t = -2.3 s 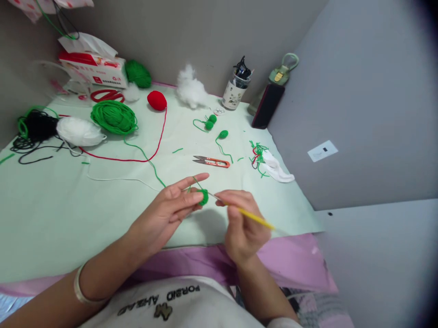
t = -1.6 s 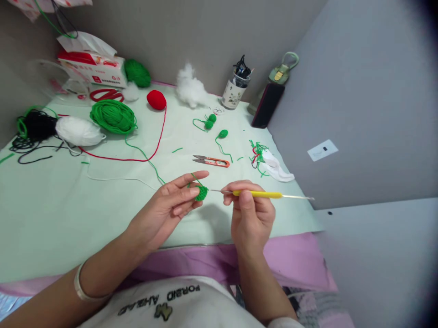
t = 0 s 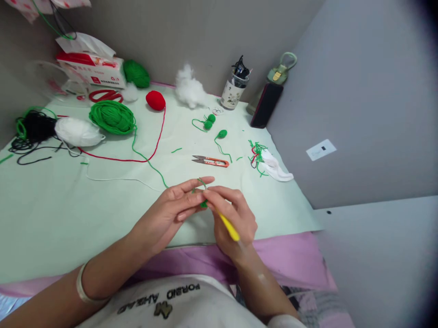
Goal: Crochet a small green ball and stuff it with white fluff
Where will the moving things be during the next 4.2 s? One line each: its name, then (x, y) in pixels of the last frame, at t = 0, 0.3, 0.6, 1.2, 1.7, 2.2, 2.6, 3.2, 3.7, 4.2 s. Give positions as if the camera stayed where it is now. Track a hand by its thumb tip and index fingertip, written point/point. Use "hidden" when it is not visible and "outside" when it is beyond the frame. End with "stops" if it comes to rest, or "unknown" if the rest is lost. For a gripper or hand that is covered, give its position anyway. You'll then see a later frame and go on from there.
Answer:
yellow-handled crochet hook: (229, 226) (244, 197) (250, 189) (235, 231) (252, 196) (249, 198) (254, 197) (251, 198) (240, 222) (250, 199)
right hand: (215, 203)/(204, 196) (226, 190)/(216, 191) (238, 188)/(223, 190) (213, 214)/(203, 202) (236, 193)/(224, 193) (226, 194)/(215, 191) (233, 192)/(223, 190) (232, 195)/(219, 193) (218, 204)/(208, 195) (232, 194)/(220, 194)

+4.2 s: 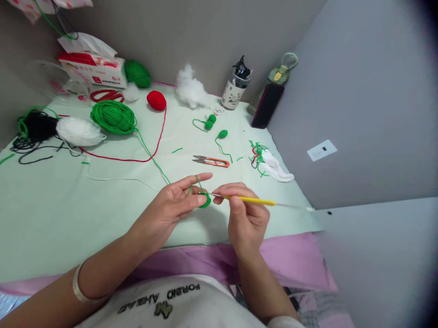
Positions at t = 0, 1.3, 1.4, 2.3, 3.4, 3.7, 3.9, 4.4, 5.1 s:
yellow-handled crochet hook: (251, 200) (247, 196) (243, 199) (229, 222) (248, 189) (251, 187) (256, 196) (254, 195) (249, 197)
left hand: (212, 194)/(213, 174) (208, 190)/(211, 175) (211, 192)/(209, 171) (211, 194)/(209, 169) (211, 198)/(212, 178) (208, 196)/(210, 178) (207, 196)/(208, 177) (208, 193)/(210, 174) (218, 200)/(218, 183)
right hand: (233, 195)/(221, 195) (230, 190)/(219, 188) (226, 192)/(216, 190) (215, 200)/(207, 195) (230, 188)/(222, 189) (237, 186)/(226, 192) (236, 194)/(224, 193) (236, 191)/(225, 193) (231, 192)/(220, 193)

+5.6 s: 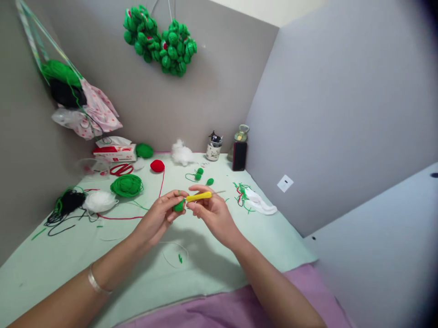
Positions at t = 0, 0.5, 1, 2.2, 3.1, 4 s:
yellow-handled crochet hook: (198, 197) (183, 200) (180, 200) hidden (165, 197) (168, 207)
green crochet piece in progress: (179, 206) (167, 207) (163, 207) hidden (150, 210) (149, 219)
left hand: (186, 197)/(185, 198) (173, 199)/(175, 198) (169, 199)/(171, 200) unknown

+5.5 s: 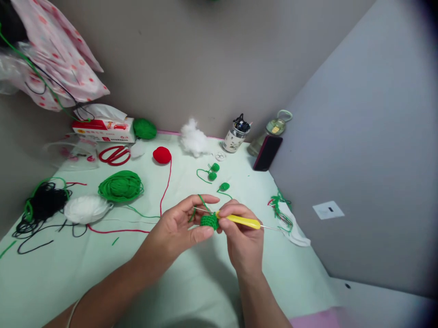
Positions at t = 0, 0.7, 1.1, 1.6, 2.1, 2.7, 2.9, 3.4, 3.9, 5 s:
yellow-handled crochet hook: (241, 220) (251, 218) (260, 213) (230, 261) (233, 259) (256, 221) (251, 225) (244, 222) (260, 217) (255, 217)
left hand: (215, 224)/(216, 201) (216, 220)/(215, 196) (211, 216)/(211, 200) (210, 217)/(208, 199) (212, 215)/(204, 190) (212, 215)/(213, 195) (214, 215)/(213, 197) (214, 216)/(215, 197) (211, 216)/(213, 200) (211, 213)/(214, 199)
right hand: (220, 216)/(219, 214) (231, 213)/(223, 212) (243, 212)/(230, 214) (214, 229)/(204, 221) (215, 228)/(208, 217) (233, 213)/(225, 215) (223, 219)/(214, 217) (228, 215)/(221, 215) (241, 214)/(230, 217) (235, 214)/(224, 214)

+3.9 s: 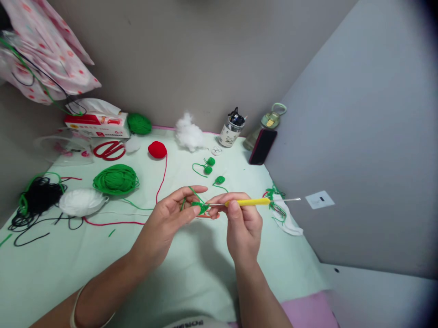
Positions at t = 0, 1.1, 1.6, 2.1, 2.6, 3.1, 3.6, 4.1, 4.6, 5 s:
yellow-handled crochet hook: (248, 202) (244, 202) (245, 202) (249, 207) (249, 213) (245, 197) (252, 219) (227, 235) (246, 199) (223, 240)
right hand: (230, 200)/(220, 203) (225, 200)/(214, 201) (226, 201)/(215, 202) (227, 203)/(216, 203) (221, 206)/(212, 202) (230, 197)/(220, 202) (222, 210)/(212, 206) (213, 212)/(203, 208) (230, 199)/(219, 202) (210, 217)/(198, 212)

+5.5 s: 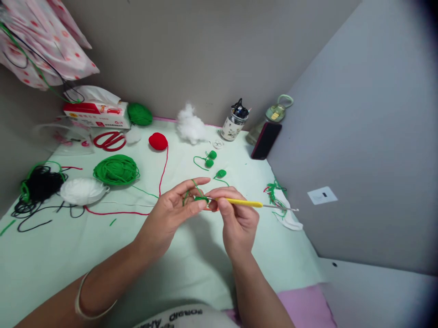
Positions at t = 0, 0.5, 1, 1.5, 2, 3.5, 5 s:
yellow-handled crochet hook: (241, 202) (239, 201) (251, 204) (258, 208) (237, 223) (258, 214) (220, 234)
right hand: (218, 198)/(207, 198) (224, 195)/(213, 196) (230, 201)/(217, 199) (232, 201)/(220, 199) (216, 205)/(206, 200) (229, 204)/(218, 202) (212, 208)/(201, 203)

